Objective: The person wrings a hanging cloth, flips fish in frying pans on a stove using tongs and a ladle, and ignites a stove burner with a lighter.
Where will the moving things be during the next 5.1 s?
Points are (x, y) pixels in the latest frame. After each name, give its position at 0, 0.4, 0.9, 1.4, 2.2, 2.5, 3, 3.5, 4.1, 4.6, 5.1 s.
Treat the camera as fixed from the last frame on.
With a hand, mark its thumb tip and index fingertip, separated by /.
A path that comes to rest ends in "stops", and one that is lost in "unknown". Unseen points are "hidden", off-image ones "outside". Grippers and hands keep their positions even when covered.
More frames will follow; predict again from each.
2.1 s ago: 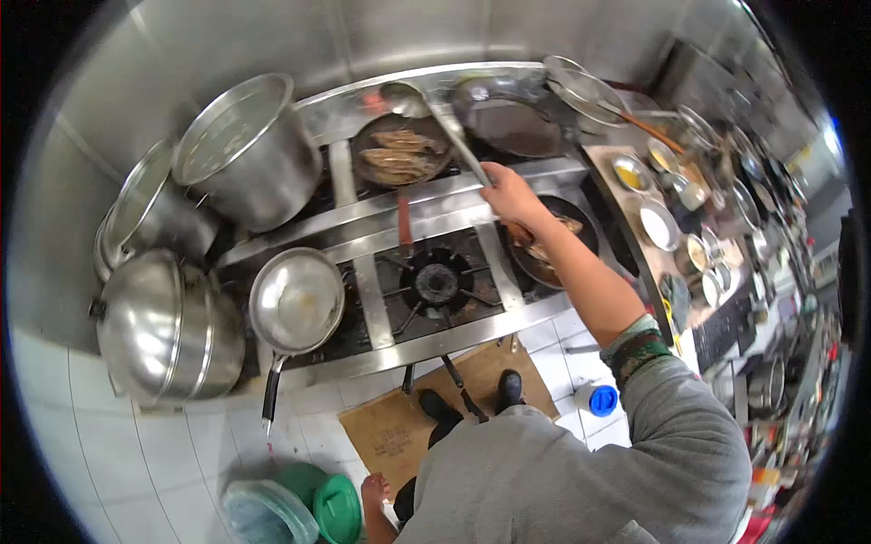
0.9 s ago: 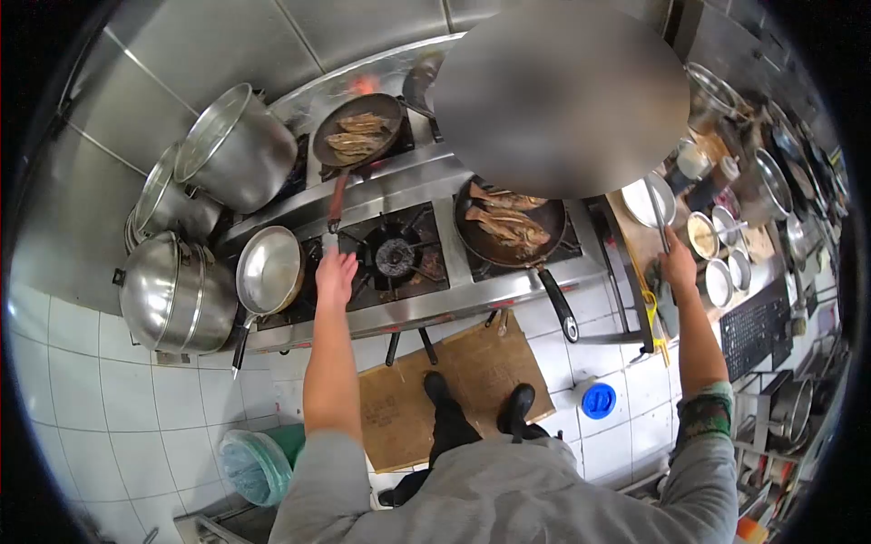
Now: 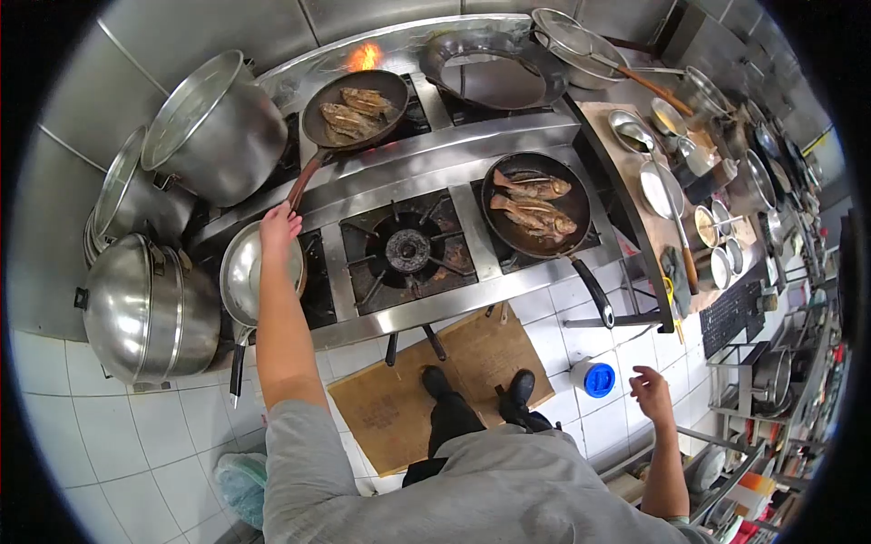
yellow long-nosed lighter: (670, 291) (670, 291) (670, 291) (670, 291) (670, 291) (671, 282) (607, 329) (441, 302) (509, 344) (596, 389) (601, 390)
left hand: (287, 203)/(289, 206) (314, 196)/(304, 190) (310, 231)/(297, 211) (436, 379)/(435, 376) (409, 326)/(410, 324) stops
right hand: (635, 382)/(637, 371) (600, 427)/(604, 421) (592, 428)/(595, 424) (680, 314)/(682, 304) (671, 299)/(673, 302) (665, 291)/(667, 289) (614, 343)/(607, 321) (442, 296)/(438, 309) (524, 346)/(510, 351) (609, 399)/(596, 401) (614, 399)/(601, 399)

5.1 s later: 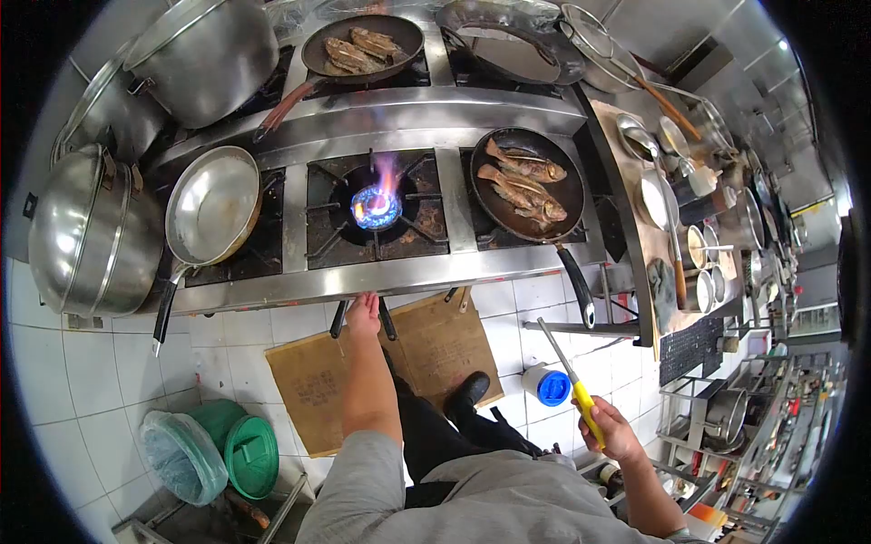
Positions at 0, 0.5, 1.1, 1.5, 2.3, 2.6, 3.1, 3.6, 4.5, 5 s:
frying pan with black handle: (527, 185) (527, 185) (527, 185) (498, 187) (387, 194) (389, 195) (389, 195) (389, 195) (375, 194) (374, 196)
yellow long-nosed lighter: (581, 394) (583, 396) (617, 428) (618, 442) (594, 425) (598, 461) (595, 499) (594, 428) (539, 506) (535, 512)
left hand: (360, 293)/(364, 290) (361, 295)/(365, 290) (584, 295)/(584, 300) (543, 310)/(535, 317) (406, 328)/(411, 333) (509, 343)/(496, 316) (518, 314)/(510, 292) (380, 332)/(408, 336) (382, 325)/(373, 332) (343, 336)/(364, 331)
right hand: (595, 407)/(578, 406) (596, 407)/(580, 407) (628, 437)/(614, 438) (626, 449)/(614, 450) (596, 434)/(590, 436) (598, 467)/(592, 470) (596, 505)/(589, 509) (594, 436)/(589, 437) (535, 514)/(531, 515) (534, 519)/(532, 519)

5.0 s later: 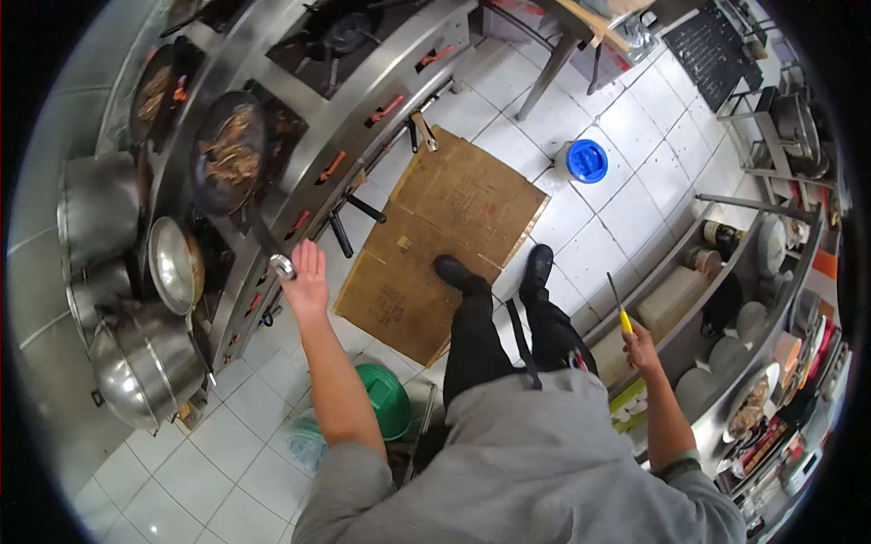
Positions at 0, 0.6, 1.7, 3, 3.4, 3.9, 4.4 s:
yellow long-nosed lighter: (625, 320) (609, 322) (613, 324) (611, 324) (625, 295) (629, 279) (650, 271)
left hand: (273, 264)/(298, 245) (296, 217)/(302, 212) (297, 216)/(301, 212) (324, 258)/(345, 255) (257, 252)/(280, 244) (265, 253)/(277, 258) (234, 255)/(248, 265)
right hand: (626, 331)/(628, 330) (608, 325)/(607, 328) (613, 327)/(612, 332) (611, 331)/(611, 330) (623, 311)/(626, 308) (626, 304)/(625, 300) (651, 287)/(648, 290)

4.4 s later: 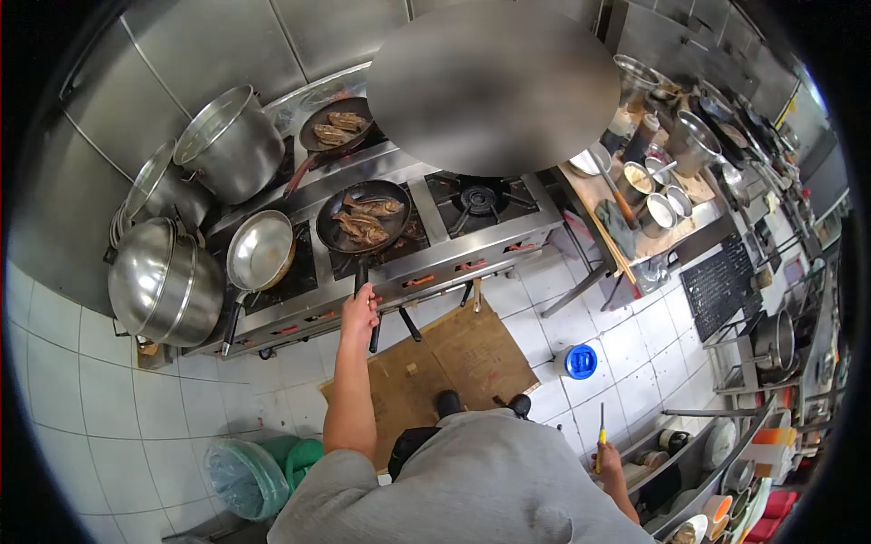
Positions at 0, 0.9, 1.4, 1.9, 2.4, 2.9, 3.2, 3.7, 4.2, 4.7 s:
yellow long-nosed lighter: (603, 435) (630, 321) (638, 227) (629, 224) (637, 231) (644, 239) stops
grey-green cloth: (616, 227) (616, 227) (616, 227) (616, 227) (640, 205) (633, 238) (618, 233) stops
left hand: (369, 285)/(371, 297) (357, 378)/(344, 376) (392, 454)/(383, 448) (407, 484)/(398, 478) (368, 412)/(365, 412) (404, 400)/(403, 401) (389, 356)/(401, 366) (387, 388)/(394, 395) (333, 397)/(335, 400) (357, 359)/(359, 364)
right hand: (601, 441)/(598, 445) (645, 330)/(642, 323) (653, 245)/(659, 229) (626, 226)/(631, 224) (652, 207)/(649, 206) (638, 232)/(634, 231) (652, 193)/(652, 191) (529, 246)/(525, 246) (532, 361)/(533, 367) (505, 333)/(505, 335)

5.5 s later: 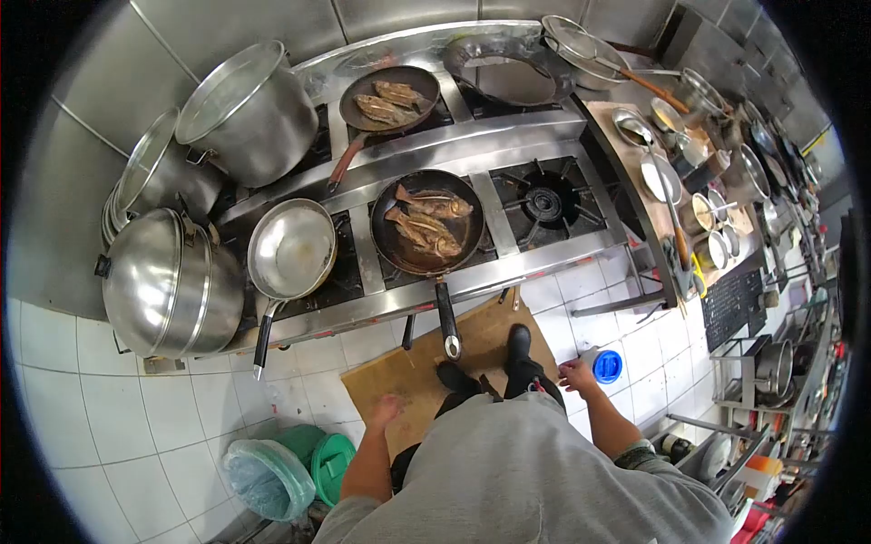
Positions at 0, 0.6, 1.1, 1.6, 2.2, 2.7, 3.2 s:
left hand: (399, 400)/(401, 400) (404, 398)/(404, 401) (426, 419)/(427, 421) (442, 463)/(440, 468) (426, 450)/(427, 453) (424, 444)/(425, 448) (422, 245)/(383, 208)
right hand: (561, 369)/(560, 370) (573, 385)/(571, 388) (586, 436)/(584, 434) (573, 382)/(572, 387) (556, 364)/(556, 371) (546, 359)/(546, 366) (442, 226)/(443, 183)

